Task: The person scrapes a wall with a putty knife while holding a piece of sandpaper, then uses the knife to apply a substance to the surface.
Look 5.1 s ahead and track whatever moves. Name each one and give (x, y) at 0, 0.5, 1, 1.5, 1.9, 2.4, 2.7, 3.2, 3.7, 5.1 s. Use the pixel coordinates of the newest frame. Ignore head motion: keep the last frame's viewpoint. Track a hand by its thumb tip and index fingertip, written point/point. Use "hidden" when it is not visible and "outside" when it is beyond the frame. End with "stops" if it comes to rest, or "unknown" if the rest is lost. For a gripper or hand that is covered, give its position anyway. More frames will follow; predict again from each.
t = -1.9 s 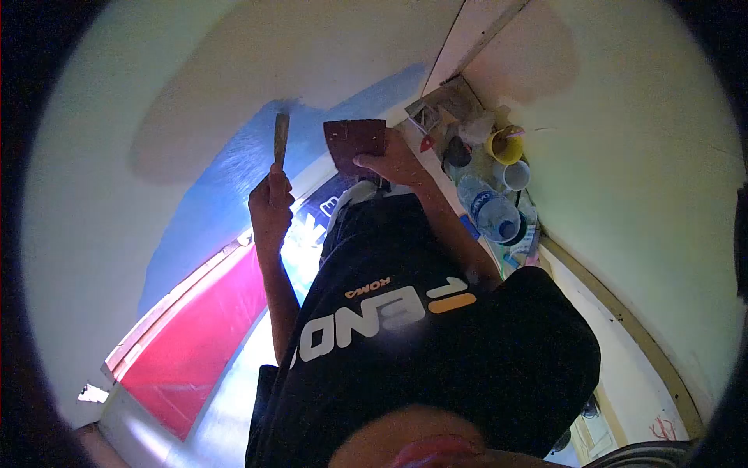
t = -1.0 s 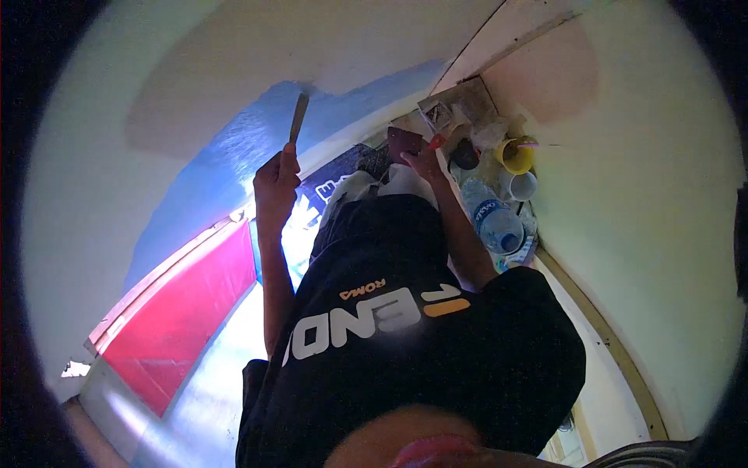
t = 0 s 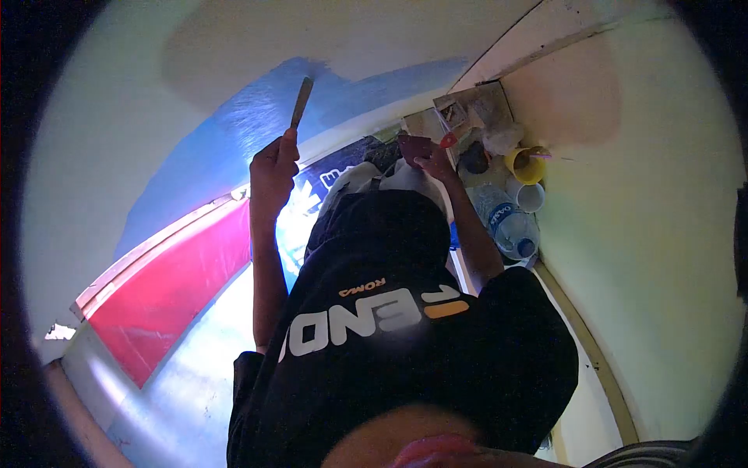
metal putty knife: (296, 122) (311, 114) (299, 116) (312, 106) (279, 121) (268, 122) (266, 118) (268, 114) (285, 102) (261, 118)
dark red sandpaper: (415, 150) (405, 132) (389, 146) (390, 150) (396, 146) (395, 143) (397, 143) (390, 133) stops
left hand: (290, 132)/(293, 163) (306, 121)/(311, 154) (293, 122)/(303, 155) (301, 116)/(310, 151) (277, 121)/(285, 158) (258, 128)/(269, 166) (256, 124)/(267, 160) (257, 122)/(262, 159) (267, 115)/(270, 151) (251, 125)/(260, 167)
right hand: (412, 161)/(412, 142) (400, 147)/(403, 129) (386, 158)/(387, 135) (391, 164)/(389, 143) (397, 160)/(395, 141) (395, 157)/(395, 135) (396, 160)/(396, 135) (388, 149)/(390, 126) stops

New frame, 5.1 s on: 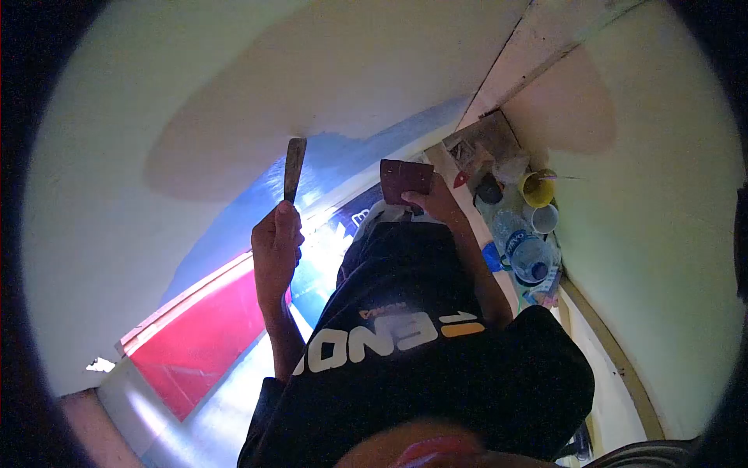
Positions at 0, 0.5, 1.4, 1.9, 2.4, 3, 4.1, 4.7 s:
metal putty knife: (290, 193) (288, 192) (300, 190) (313, 191) (369, 192) (362, 190) (365, 156) (356, 161)
dark red sandpaper: (406, 181) (408, 183) (411, 187) (407, 206) (395, 249) (361, 239) (297, 236) (307, 230)
left hand: (283, 201)/(295, 232) (279, 199)/(293, 231) (290, 201)/(306, 233) (305, 203)/(321, 228) (344, 207)/(367, 219) (337, 218)/(341, 213) (287, 235)/(290, 223) (296, 228)/(300, 217)
right hand: (404, 197)/(404, 177) (407, 197)/(407, 177) (409, 204)/(408, 181) (411, 209)/(407, 182) (372, 239)/(369, 219) (345, 208)/(341, 195) (359, 158)/(362, 167) (348, 161)/(353, 173)

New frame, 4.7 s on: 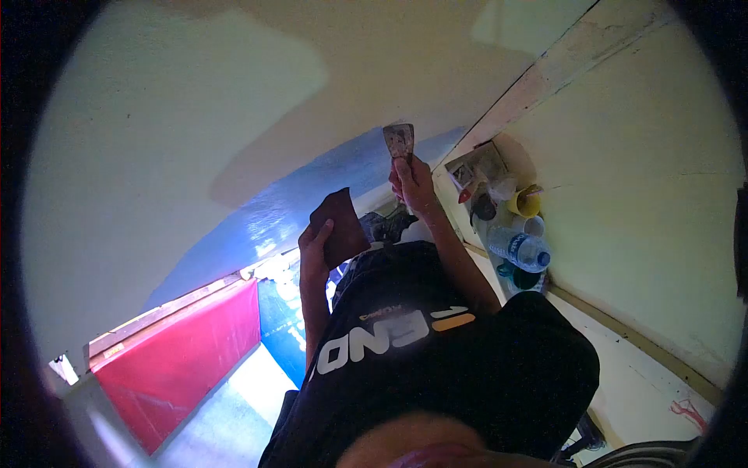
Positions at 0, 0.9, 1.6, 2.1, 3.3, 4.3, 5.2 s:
metal putty knife: (402, 160) (399, 160) (409, 176) (405, 158) stops
dark red sandpaper: (339, 227) (340, 229) (341, 207) (352, 204) (353, 199) stops
left hand: (330, 223)/(330, 215) (331, 224)/(329, 214) (337, 213)/(334, 202) (346, 207)/(342, 197) (350, 203)/(345, 193) (347, 203)/(345, 192) (354, 198)/(351, 190)
right hand: (397, 158)/(395, 172) (394, 159)/(395, 173) (405, 177)/(406, 190) (399, 158)/(400, 172) (396, 158)/(397, 174) (401, 159)/(403, 175) (403, 157)/(406, 176)

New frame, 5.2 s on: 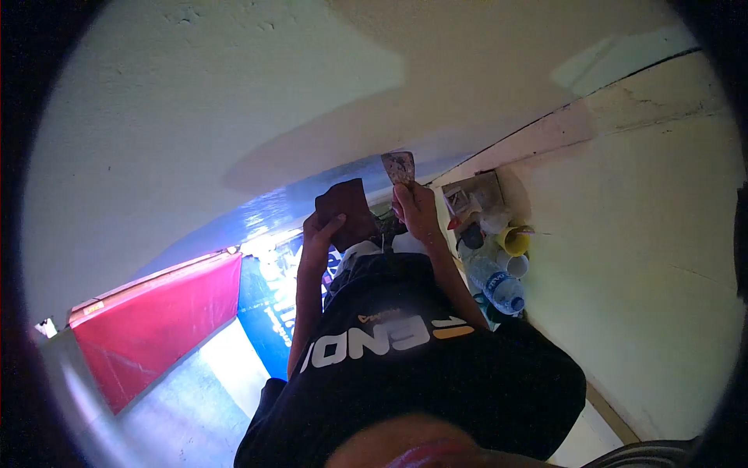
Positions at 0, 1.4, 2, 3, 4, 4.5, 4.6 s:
dark red sandpaper: (345, 214) (344, 215) (340, 215) (336, 217) (340, 224) stops
left hand: (342, 218)/(342, 208) (339, 216)/(339, 206) (336, 217)/(336, 208) (331, 220)/(332, 209) (335, 227)/(337, 216) stops

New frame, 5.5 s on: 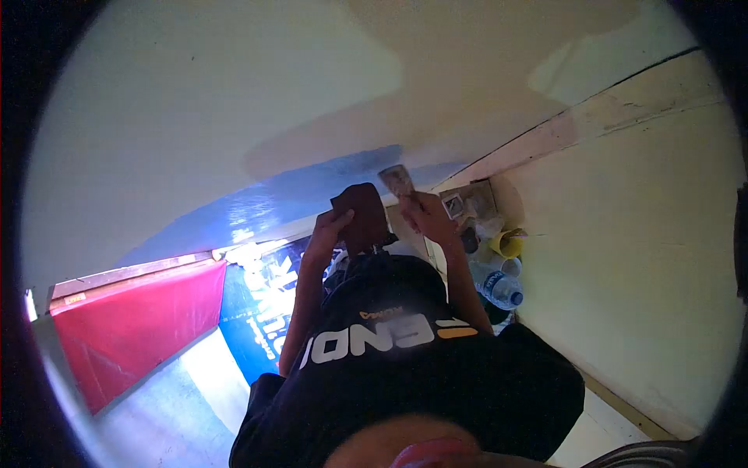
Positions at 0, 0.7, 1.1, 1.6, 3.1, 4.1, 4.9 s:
metal putty knife: (406, 194) (412, 224) (407, 234) (405, 199) (379, 195) (386, 193) (391, 193)
dark red sandpaper: (361, 218) (371, 194) (368, 203) (347, 211) (316, 234) (318, 241) (329, 236)
left hand: (351, 214)/(356, 212) (367, 208)/(362, 209) (362, 218)/(359, 217) (337, 217)/(335, 218) (308, 238)/(306, 242) (311, 245)/(308, 248) (321, 231)/(322, 233)
right hand: (402, 200)/(404, 211) (410, 230)/(419, 236) (402, 238)/(412, 246) (401, 206)/(401, 207) (360, 196)/(391, 185) (370, 194)/(396, 182) (374, 195)/(399, 181)

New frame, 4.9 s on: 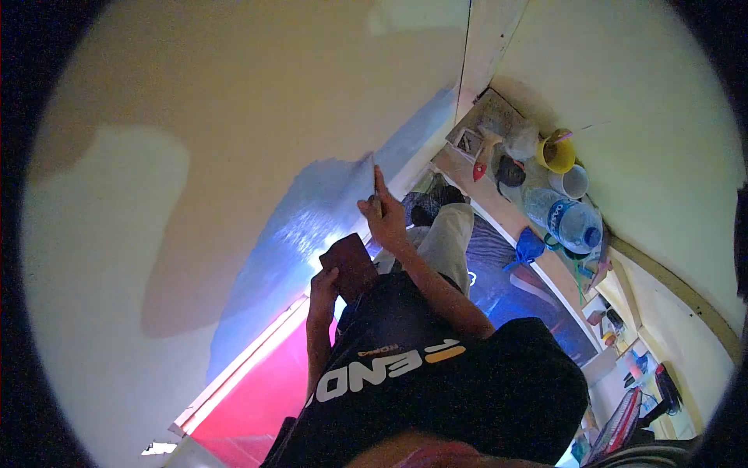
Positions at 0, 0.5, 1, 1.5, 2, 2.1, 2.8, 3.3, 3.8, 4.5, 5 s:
dark red sandpaper: (349, 266) (349, 267) (346, 271) (347, 272) (349, 270) (349, 270) (342, 273) (339, 272) stops
left hand: (337, 269)/(343, 265) (341, 271)/(346, 266) (340, 274)/(345, 267) (338, 275)/(345, 269) (341, 273)/(348, 270) (339, 272)/(347, 270) (333, 276)/(341, 272) (330, 278)/(337, 271) (326, 280)/(334, 272) stops

